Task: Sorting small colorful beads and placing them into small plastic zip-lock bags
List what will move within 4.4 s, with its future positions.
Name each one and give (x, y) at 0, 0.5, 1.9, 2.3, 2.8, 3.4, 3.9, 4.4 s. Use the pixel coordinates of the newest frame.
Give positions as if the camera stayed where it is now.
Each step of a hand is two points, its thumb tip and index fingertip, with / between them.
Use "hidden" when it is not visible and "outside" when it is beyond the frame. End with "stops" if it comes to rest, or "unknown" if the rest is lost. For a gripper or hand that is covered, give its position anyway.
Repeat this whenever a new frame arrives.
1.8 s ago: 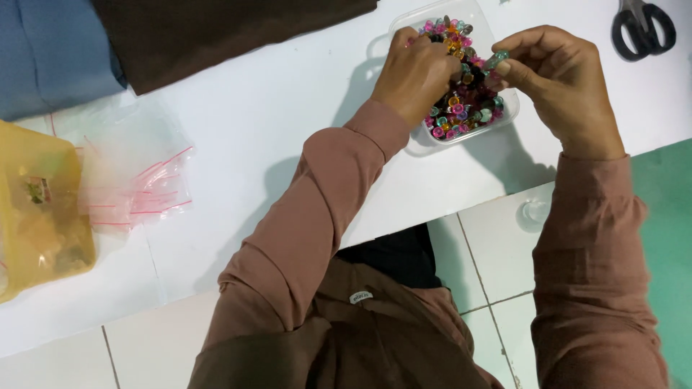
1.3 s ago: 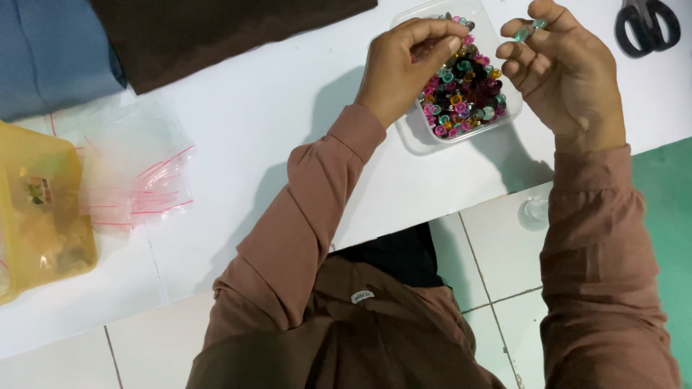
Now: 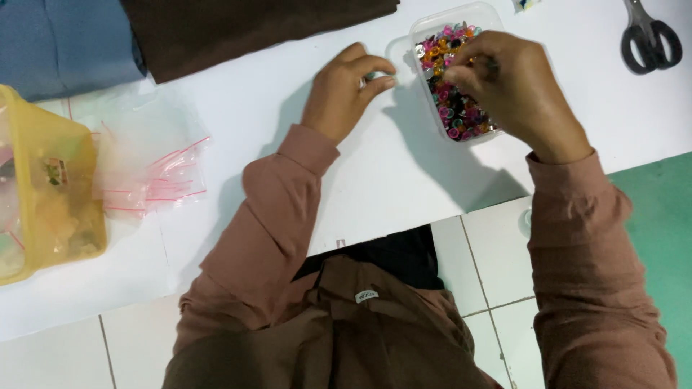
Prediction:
bunch of teal beads: hidden (292, 99) (309, 105) stops
teal bead: hidden hidden (444, 70) (444, 70) (447, 71) (450, 72) (453, 89) (468, 73)
left hand: (393, 82)/(392, 75) (300, 115)/(293, 77) (447, 150)/(458, 135) (446, 147)/(459, 132) (443, 149)/(458, 133) (444, 149)/(458, 134) (443, 145)/(459, 135) (443, 137)/(452, 105)
right hand: (445, 75)/(454, 72) (304, 115)/(289, 95) (488, 77)/(452, 68) (481, 58)/(458, 51) (460, 67)/(444, 61) (455, 73)/(449, 63) (468, 91)/(454, 83) (475, 75)/(467, 60)

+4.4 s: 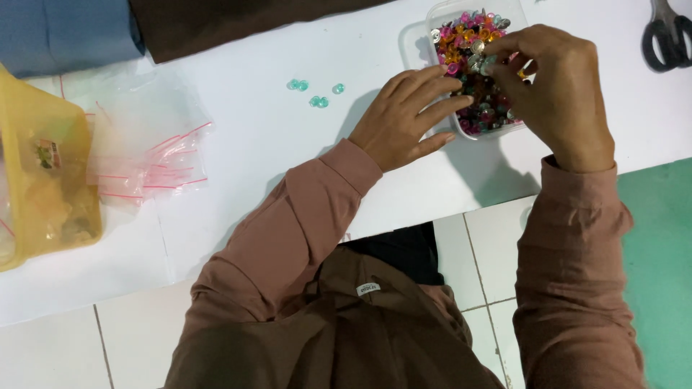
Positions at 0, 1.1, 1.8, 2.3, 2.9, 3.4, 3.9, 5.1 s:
bunch of teal beads: (315, 92) (315, 92) (315, 92) (315, 92) (315, 92) (309, 96) (303, 98) (289, 99)
teal bead: (488, 64) (538, 57) (536, 59) (454, 78) (313, 90) hidden hidden hidden
left hand: (457, 131)/(469, 98) (484, 101)/(490, 106) (494, 96)/(495, 95) (339, 83)/(335, 77) (315, 121)/(292, 54) (312, 105)/(309, 64) (297, 109)/(294, 74) (291, 111)/(283, 72)
right hand: (494, 66)/(488, 50) (536, 60)/(548, 51) (535, 63)/(547, 54) (459, 77)/(456, 74) (317, 90)/(305, 70) (320, 99)/(305, 82) (327, 93)/(309, 78) (294, 107)/(283, 95)

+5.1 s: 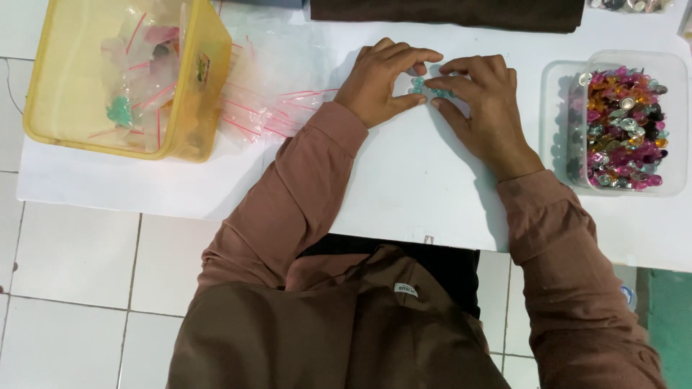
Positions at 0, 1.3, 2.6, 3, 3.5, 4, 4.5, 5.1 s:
bunch of teal beads: (430, 89) (447, 90) (445, 81) (446, 83) (443, 86) (451, 88) (451, 87) (441, 88)
left hand: (424, 100)/(440, 62) (429, 96)/(442, 71) (438, 97)/(450, 63) (433, 97)/(447, 61) (434, 98)/(455, 66) (436, 86)/(461, 57) (437, 70)/(460, 51) (425, 68)/(450, 46)
right hand: (433, 98)/(430, 83) (466, 96)/(459, 77) (467, 88)/(459, 69) (461, 92)/(458, 74) (461, 95)/(454, 76) (467, 93)/(463, 72) (466, 92)/(460, 77) (457, 92)/(446, 80)

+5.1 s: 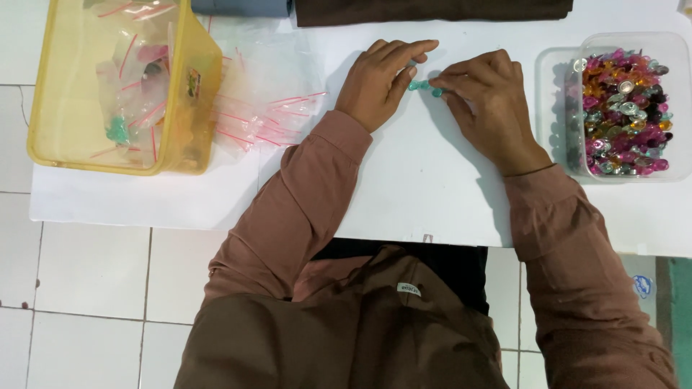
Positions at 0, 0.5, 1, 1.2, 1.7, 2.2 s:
bunch of teal beads: (427, 86) (416, 82) (451, 82) (448, 81) (433, 84) (402, 106)
left hand: (410, 68)/(434, 45) (394, 66)/(426, 43) (412, 92)/(420, 70) (426, 94)/(434, 69) (439, 102)/(445, 54) (290, 131)/(257, 99)
right hand: (444, 90)/(432, 79) (432, 97)/(418, 81) (455, 98)/(463, 57) (459, 90)/(455, 63) (448, 87)/(447, 62) (380, 96)/(378, 78)

